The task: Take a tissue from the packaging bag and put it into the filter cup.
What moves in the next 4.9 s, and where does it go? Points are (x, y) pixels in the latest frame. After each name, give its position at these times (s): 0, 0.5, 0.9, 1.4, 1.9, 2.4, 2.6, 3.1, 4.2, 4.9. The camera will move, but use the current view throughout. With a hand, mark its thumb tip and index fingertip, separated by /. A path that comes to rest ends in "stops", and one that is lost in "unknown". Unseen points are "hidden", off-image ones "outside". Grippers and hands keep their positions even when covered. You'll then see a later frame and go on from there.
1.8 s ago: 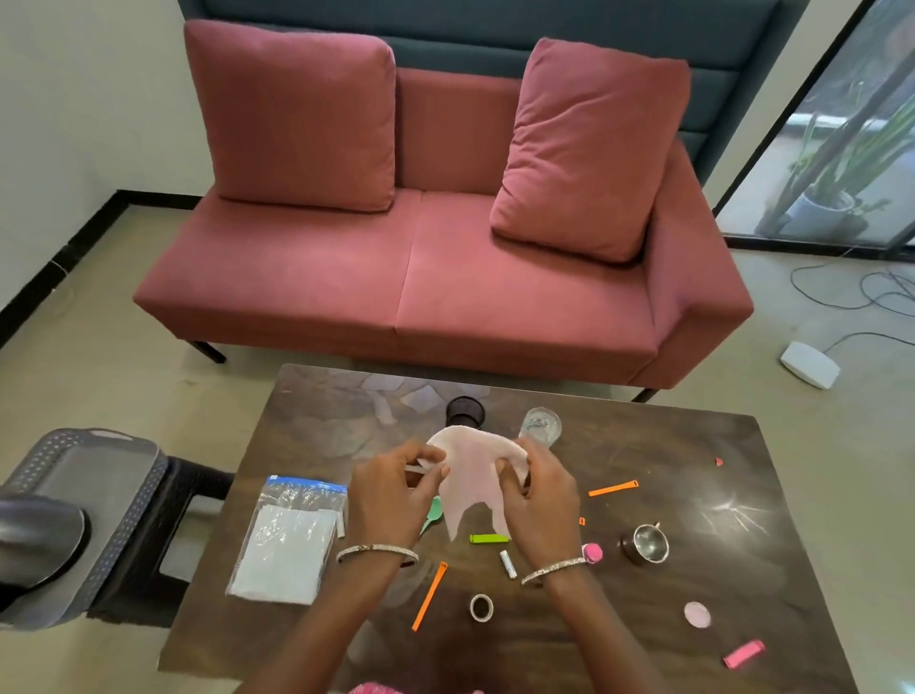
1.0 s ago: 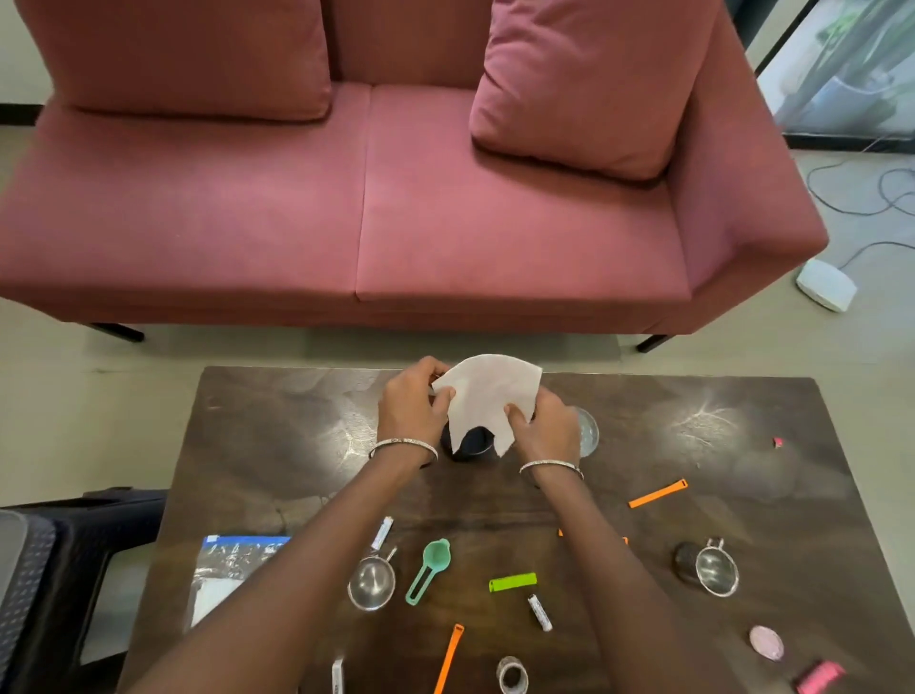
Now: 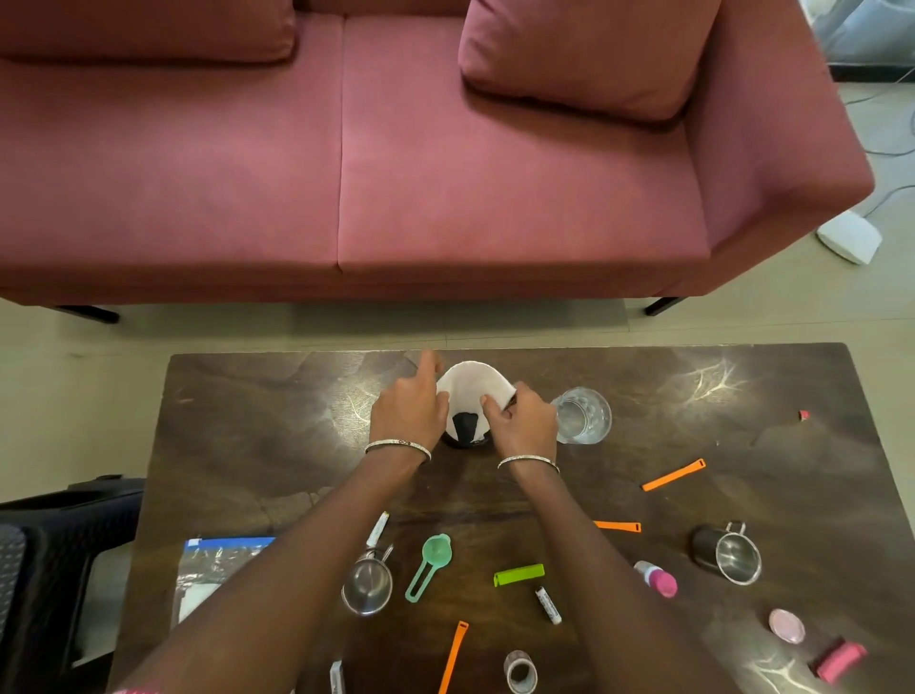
white tissue: (475, 391) (471, 398) (470, 403) (474, 403) (472, 401) (469, 404) (468, 398) (467, 401) (470, 411) (470, 403)
left hand: (442, 388)/(434, 367) (446, 401)/(434, 379) (455, 409)/(436, 387) (446, 458)/(425, 420) (461, 409)/(442, 410) (442, 401)/(442, 411) (451, 409)/(437, 413) (456, 422)/(427, 418) (452, 419)/(438, 420) (455, 414)/(428, 400)
right hand: (485, 399)/(500, 408) (492, 402)/(501, 409) (490, 408)/(499, 412) (493, 414)/(510, 419) (487, 403)/(494, 415) (497, 406)/(496, 404) (485, 404)/(492, 402) (484, 415)/(506, 409) (493, 417)/(496, 417) (477, 412)/(502, 397)

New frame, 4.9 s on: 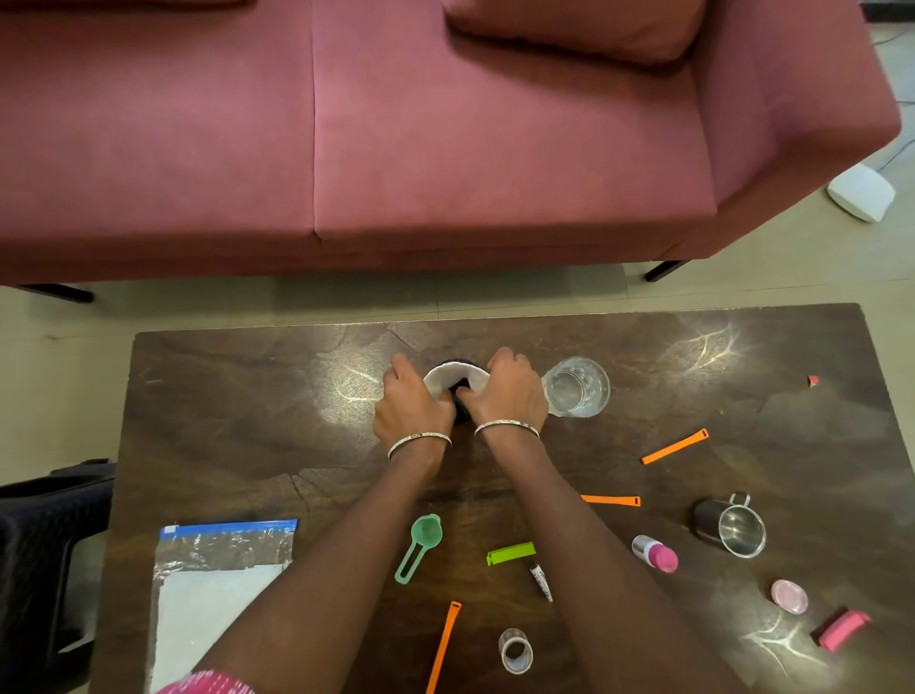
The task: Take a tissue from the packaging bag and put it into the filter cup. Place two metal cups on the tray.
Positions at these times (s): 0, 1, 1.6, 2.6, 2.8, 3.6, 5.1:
white tissue: (456, 376) (459, 389) (464, 379) (486, 374) stops
small steel cup: (359, 574) (359, 574) (359, 574) (359, 574) (359, 574) (350, 575) (574, 578)
left hand: (441, 389)/(411, 374) (445, 404)/(416, 389) (461, 438)/(435, 380) (399, 592)/(404, 574) (370, 678)/(373, 662) (369, 612)/(329, 546) (600, 605)/(556, 546)
right hand: (465, 386)/(492, 369) (466, 406)/(478, 384) (479, 443)/(486, 395) (501, 570)/(492, 551) (493, 639)/(480, 622) (430, 679)/(419, 667) (720, 560)/(732, 502)

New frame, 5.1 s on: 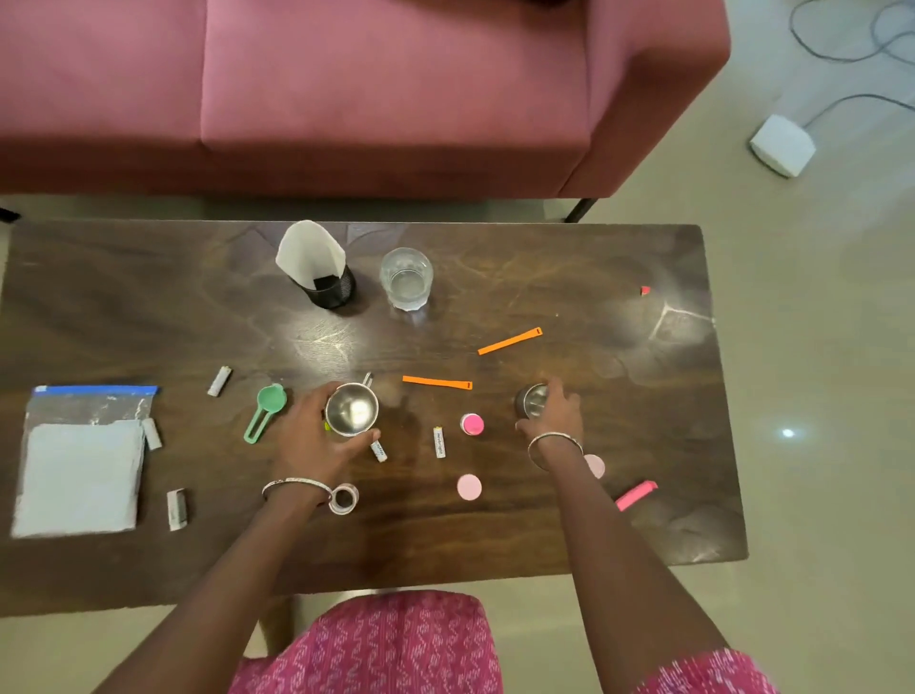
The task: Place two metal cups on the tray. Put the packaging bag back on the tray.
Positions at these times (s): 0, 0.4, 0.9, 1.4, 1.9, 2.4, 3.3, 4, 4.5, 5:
small steel cup: (352, 409) (344, 424) (190, 505) outside outside outside outside outside stops
small steel cup: (536, 402) (534, 405) (353, 487) outside outside outside outside outside stops
left hand: (380, 436)/(349, 390) (375, 451)/(341, 404) (230, 528)/(185, 476) outside outside outside outside outside outside outside
right hand: (519, 426)/(541, 381) (510, 415)/(540, 380) (317, 521)/(354, 464) outside outside outside outside outside outside outside

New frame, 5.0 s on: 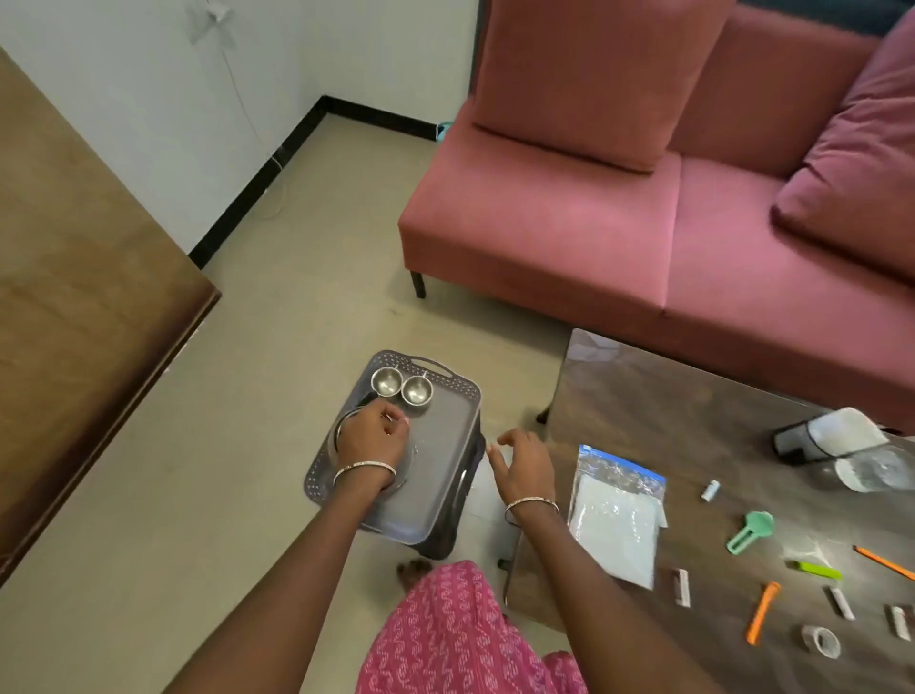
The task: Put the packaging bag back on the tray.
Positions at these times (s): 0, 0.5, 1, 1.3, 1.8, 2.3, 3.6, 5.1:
zip bag of tissues: (618, 515) (618, 515) (618, 515) (618, 515) (613, 513) (641, 488) (689, 580) (541, 453)
left hand: (403, 421)/(402, 424) (530, 563)/(530, 567) (587, 514)/(588, 519) (587, 469)/(585, 475) (589, 457)/(599, 458) (623, 449)/(624, 445) (635, 516)/(643, 523) (486, 462)/(490, 403)
right hand: (491, 447)/(498, 447) (654, 593)/(654, 603) (709, 561)/(710, 577) (693, 498)/(692, 507) (658, 473)/(663, 467) (690, 451)/(687, 450) (829, 613)/(827, 615) (592, 455)/(595, 409)

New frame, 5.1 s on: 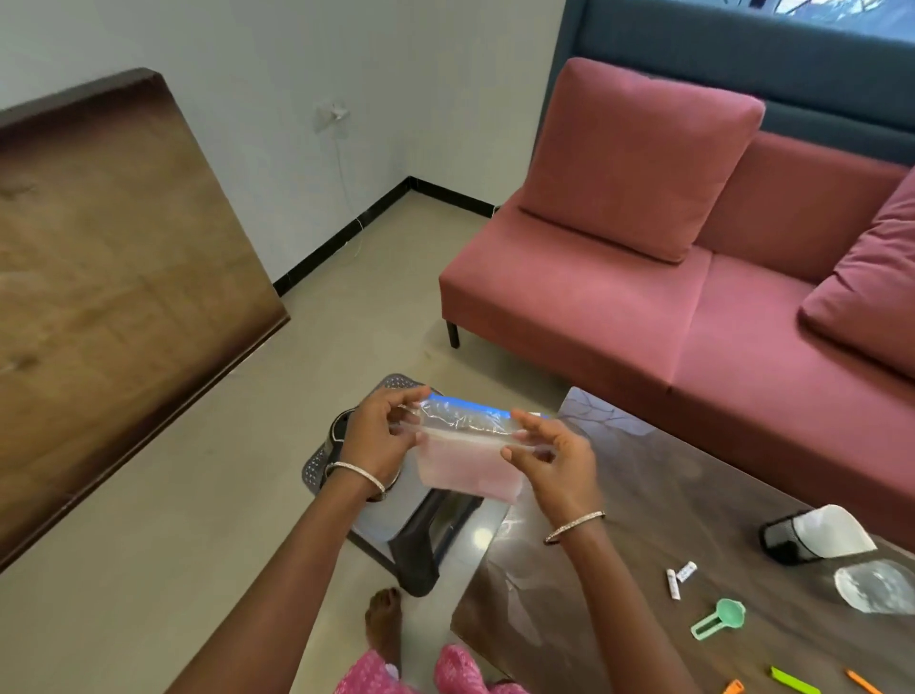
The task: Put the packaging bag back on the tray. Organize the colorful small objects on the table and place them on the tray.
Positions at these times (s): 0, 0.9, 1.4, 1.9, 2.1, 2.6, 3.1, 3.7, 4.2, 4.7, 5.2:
zip bag of tissues: (469, 448) (402, 400) (392, 415) (402, 411) stops
orange bag clip: (733, 687) (733, 687) (733, 687) (733, 687) (733, 687) (733, 687) (733, 687) (733, 687) (733, 687) (733, 687) outside
left hand: (418, 439)/(429, 393) (371, 368)/(377, 365) (361, 377)/(367, 376) (361, 387)/(365, 370) (359, 385)/(362, 371) (373, 400)/(382, 396) (477, 530)/(486, 528) outside (757, 685)/(778, 692) (742, 646)/(749, 651) outside/(740, 677)
right hand: (503, 452)/(510, 413) (417, 395)/(417, 389) (412, 408)/(412, 405) (407, 416)/(428, 395) (412, 420)/(434, 394) (440, 442)/(452, 423) (554, 568)/(548, 561) outside outside outside outside

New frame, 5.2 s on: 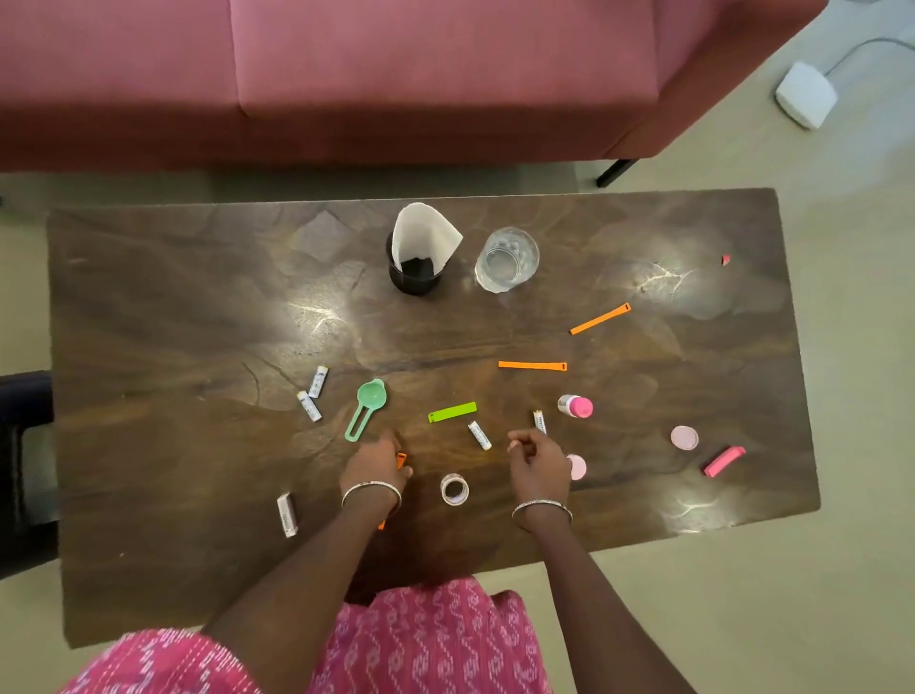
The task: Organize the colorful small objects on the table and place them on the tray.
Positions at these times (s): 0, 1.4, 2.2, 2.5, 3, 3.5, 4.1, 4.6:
orange bag clip: (392, 489) (393, 490) (190, 661) outside outside outside outside outside
orange bag clip: (533, 365) (510, 362) (254, 632) outside outside outside outside outside
left hand: (410, 467)/(397, 452) (394, 466)/(393, 460) (181, 666)/(185, 642) outside outside outside outside outside
right hand: (518, 447)/(508, 440) (513, 363)/(516, 361) (247, 612)/(262, 635) outside outside outside outside outside

